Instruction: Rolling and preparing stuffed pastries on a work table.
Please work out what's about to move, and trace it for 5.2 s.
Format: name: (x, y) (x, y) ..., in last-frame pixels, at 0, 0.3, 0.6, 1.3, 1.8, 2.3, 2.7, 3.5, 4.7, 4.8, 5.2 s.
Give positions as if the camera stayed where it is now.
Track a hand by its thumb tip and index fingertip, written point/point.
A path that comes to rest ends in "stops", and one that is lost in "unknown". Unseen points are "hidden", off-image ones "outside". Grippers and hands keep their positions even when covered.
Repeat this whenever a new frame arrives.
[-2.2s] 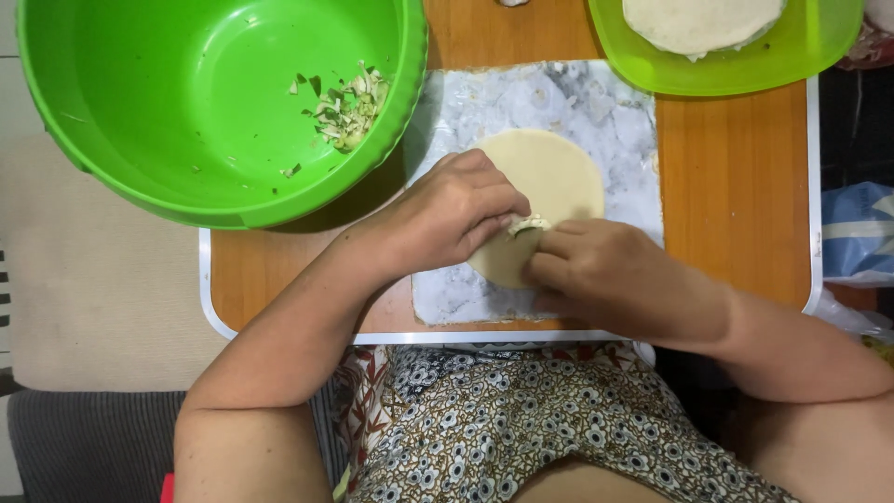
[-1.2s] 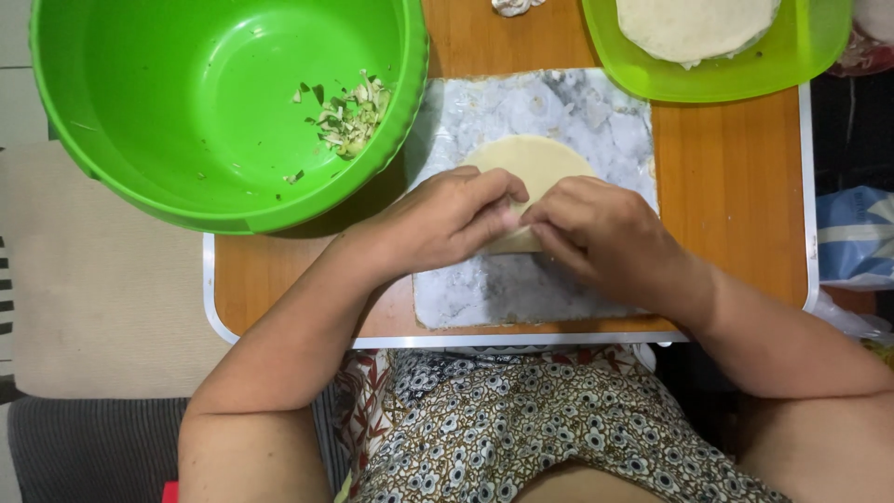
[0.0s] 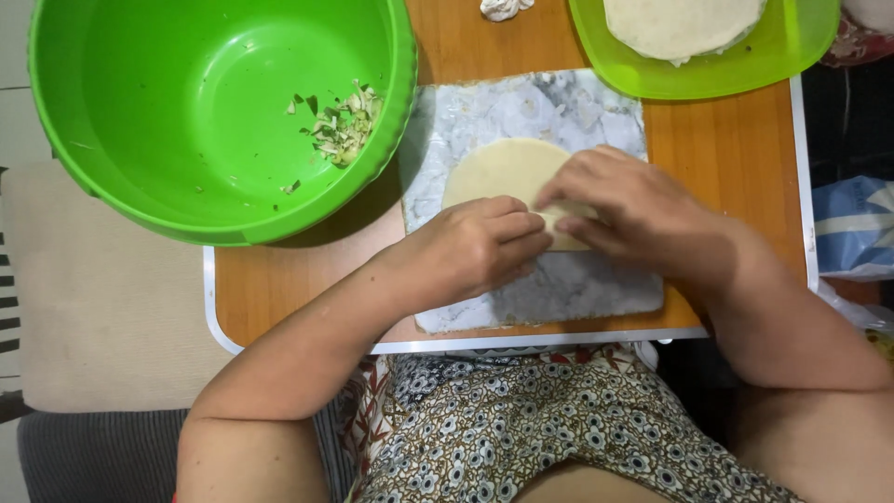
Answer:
pale pastry wrapper with vegetable filling: (517, 187) (522, 189) (519, 188) (519, 173) (519, 159) (519, 187) (506, 183) (458, 214) (519, 199) (521, 197) (525, 187)
left hand: (523, 269)/(545, 245) (533, 288)/(558, 240) (538, 297)/(551, 245) (534, 247)/(545, 188) (523, 227)/(547, 161) (509, 232)/(508, 218) (529, 289)/(502, 263) (551, 308)/(518, 261) (491, 234)/(479, 210) (497, 234)/(489, 214) (518, 241)/(528, 227)
right hand: (553, 226)/(544, 205) (592, 255)/(580, 233) (598, 232)/(578, 233) (576, 254)/(563, 236) (551, 269)/(530, 239) (536, 237)/(537, 212) (557, 204)/(544, 163) (452, 196)/(429, 192) (509, 182)/(506, 167) (518, 182)/(516, 167) (541, 186)/(538, 178)

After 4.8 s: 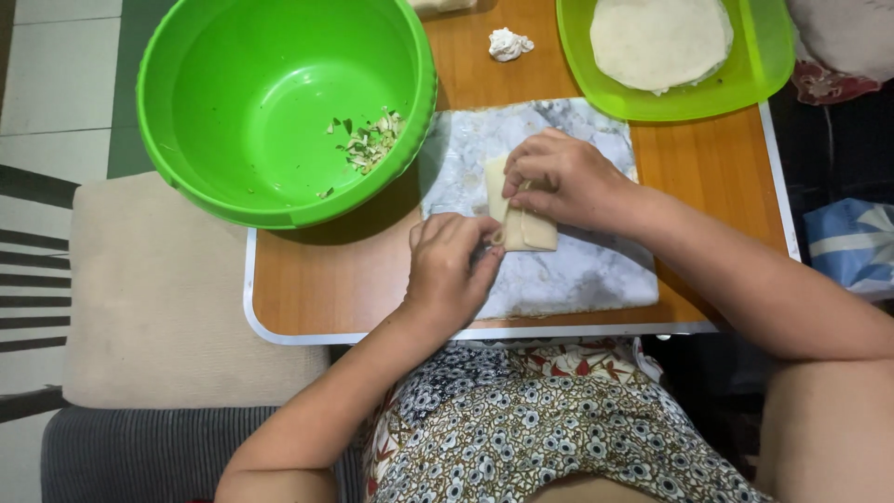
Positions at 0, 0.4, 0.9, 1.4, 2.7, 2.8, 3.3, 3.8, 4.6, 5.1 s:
pale pastry wrapper with vegetable filling: (520, 217) (523, 208) (533, 198) (524, 208) (505, 203) (505, 206) (486, 226) (520, 247) (525, 219) (528, 214)
left hand: (499, 248)/(491, 229) (517, 254)/(526, 240) (541, 263)/(522, 246) (504, 183)/(495, 151) (471, 179)/(484, 164) (467, 197)/(482, 186) (523, 308)/(516, 257) (533, 305)/(513, 252) (547, 308)/(526, 256) (543, 306)/(538, 254)
right hand: (517, 206)/(514, 192) (538, 209)/(534, 201) (571, 180)/(554, 168) (545, 172)/(556, 154) (515, 260)/(508, 251) (512, 253)/(504, 243) (496, 213)/(488, 207) (474, 222)/(469, 221) (535, 217)/(533, 211) (544, 224)/(539, 221)

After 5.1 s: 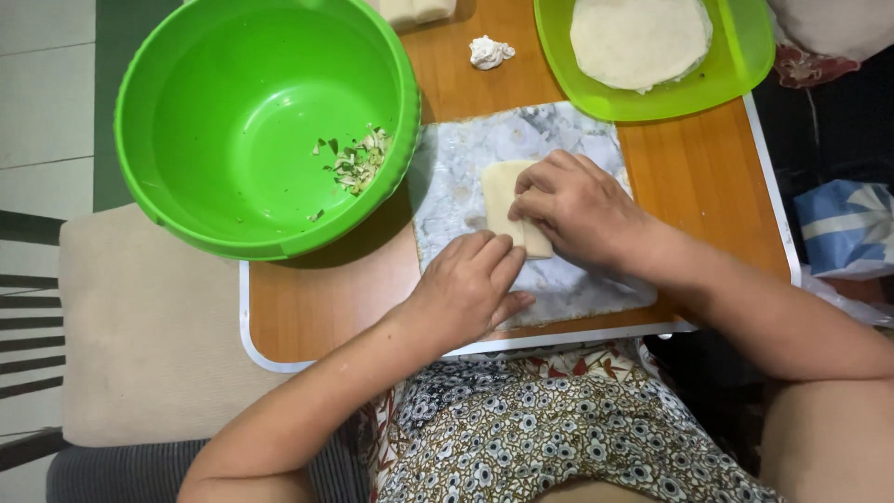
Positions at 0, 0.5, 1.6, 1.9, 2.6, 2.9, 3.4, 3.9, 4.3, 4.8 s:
left hand: (528, 301)/(521, 249) (527, 297)/(514, 263) (483, 246)/(493, 220) (482, 202)/(471, 174) (481, 199)/(479, 175) (476, 239)/(477, 222) (491, 282)/(497, 248) (483, 246)/(499, 216) (487, 231)/(495, 195) (488, 222)/(490, 193)
right hand: (526, 218)/(520, 216) (530, 235)/(511, 221) (523, 237)/(511, 215) (544, 181)/(546, 155) (540, 192)/(538, 172) (519, 261)/(507, 235) (533, 281)/(508, 234) (527, 244)/(525, 209) (524, 228)/(523, 200) (520, 248)/(514, 216)

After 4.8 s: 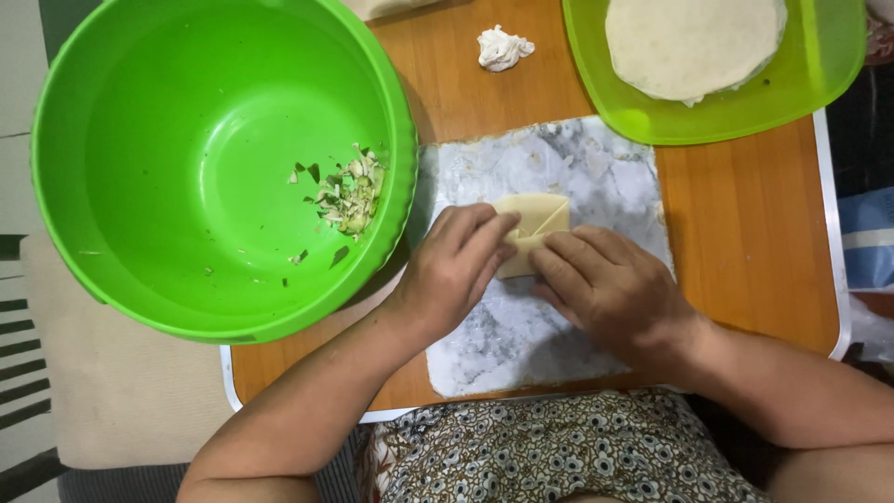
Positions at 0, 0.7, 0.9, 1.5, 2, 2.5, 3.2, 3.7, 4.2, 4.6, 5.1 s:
pale pastry wrapper with vegetable filling: (531, 233) (528, 233) (527, 256) (525, 261) (525, 251) (521, 242) (523, 229) (515, 236) (527, 226) (527, 232) (531, 234)
left hand: (506, 250)/(509, 219) (495, 273)/(515, 246) (501, 294)/(512, 270) (505, 275)/(508, 249) (498, 291)/(512, 245) (491, 252)/(494, 225) (490, 267)/(506, 243) (502, 275)/(516, 254) (498, 259)/(515, 210) (497, 264)/(518, 237) (500, 257)/(515, 232)
right hand: (544, 282)/(539, 248) (557, 276)/(545, 242) (567, 303)/(545, 265) (543, 275)/(550, 257) (545, 279)/(543, 236) (549, 230)/(543, 205) (543, 256)/(530, 238) (529, 260)/(532, 222) (542, 261)/(533, 247) (535, 257)/(542, 200) (547, 241)/(543, 211)

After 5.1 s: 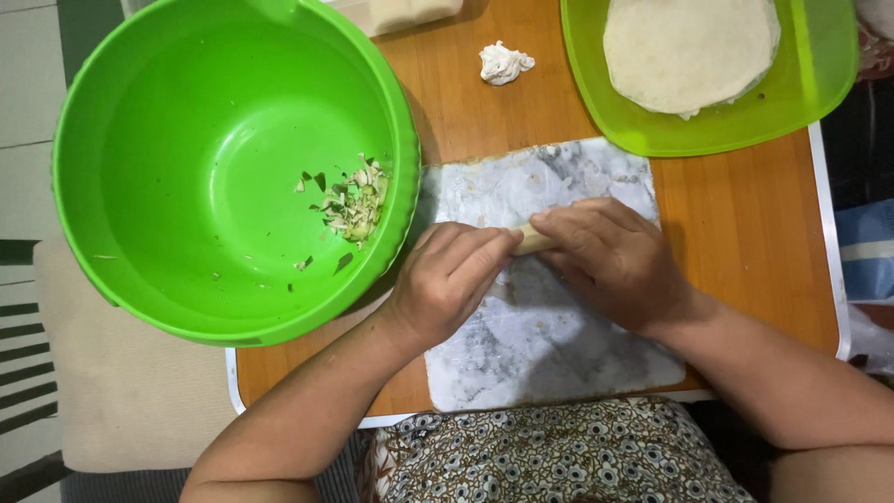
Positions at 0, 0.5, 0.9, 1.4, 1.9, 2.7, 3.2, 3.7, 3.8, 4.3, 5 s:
pale pastry wrapper with vegetable filling: (529, 239) (522, 248) (519, 264) (480, 188) outside outside outside outside stops
left hand: (499, 261)/(514, 237) (504, 258)/(513, 222) (498, 251)/(512, 225) (479, 234)/(466, 183) (468, 208)/(469, 163) (474, 203)/(476, 159) (473, 200)/(474, 154) (475, 199)/(476, 154) (474, 200)/(475, 155) (462, 201)/(464, 157) (489, 262)/(501, 226)
right hand: (546, 247)/(541, 217) (529, 272)/(523, 232) (519, 259)/(516, 222) (553, 161)/(554, 125) outside outside outside outside outside outside outside

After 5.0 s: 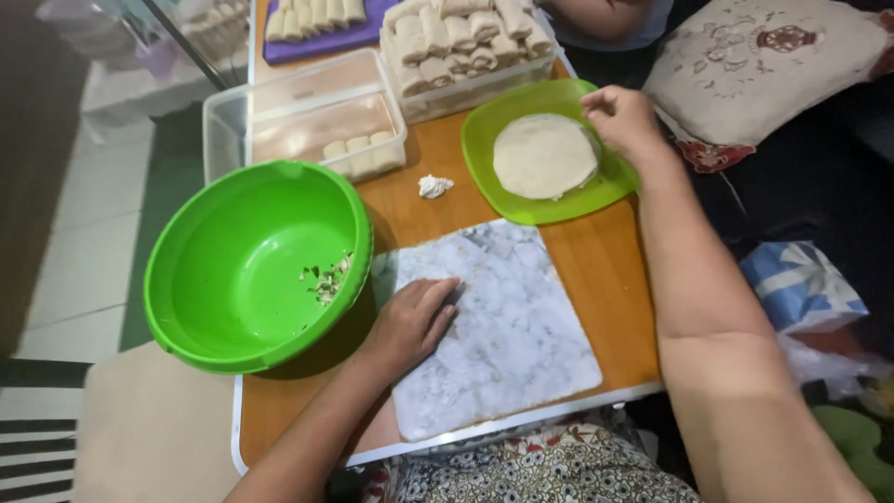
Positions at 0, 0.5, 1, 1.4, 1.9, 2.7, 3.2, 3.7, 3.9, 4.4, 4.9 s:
thin round pastry wrapper: (545, 155) (545, 155) (545, 155) (532, 134) (525, 136) (530, 134) (532, 134) (531, 133) (535, 139) (541, 134) (563, 112)
left hand: (452, 311)/(454, 282) (538, 194)/(538, 176) (567, 181)/(556, 170) (564, 176)/(558, 169) (554, 165)/(551, 166) (558, 166)/(540, 145) (536, 154)/(530, 149) (542, 161)/(529, 137) (548, 174)/(528, 140) (521, 161)/(527, 133) (533, 132)/(543, 96)
right hand: (589, 112)/(584, 104) (578, 121)/(569, 111) (579, 129)/(572, 120) (578, 125)/(573, 114) (575, 120)/(572, 115) (560, 136)/(563, 130) (559, 131)/(564, 125) (562, 129)/(556, 124) (567, 126)/(555, 122) (565, 115)/(552, 108) (583, 87)/(570, 78)

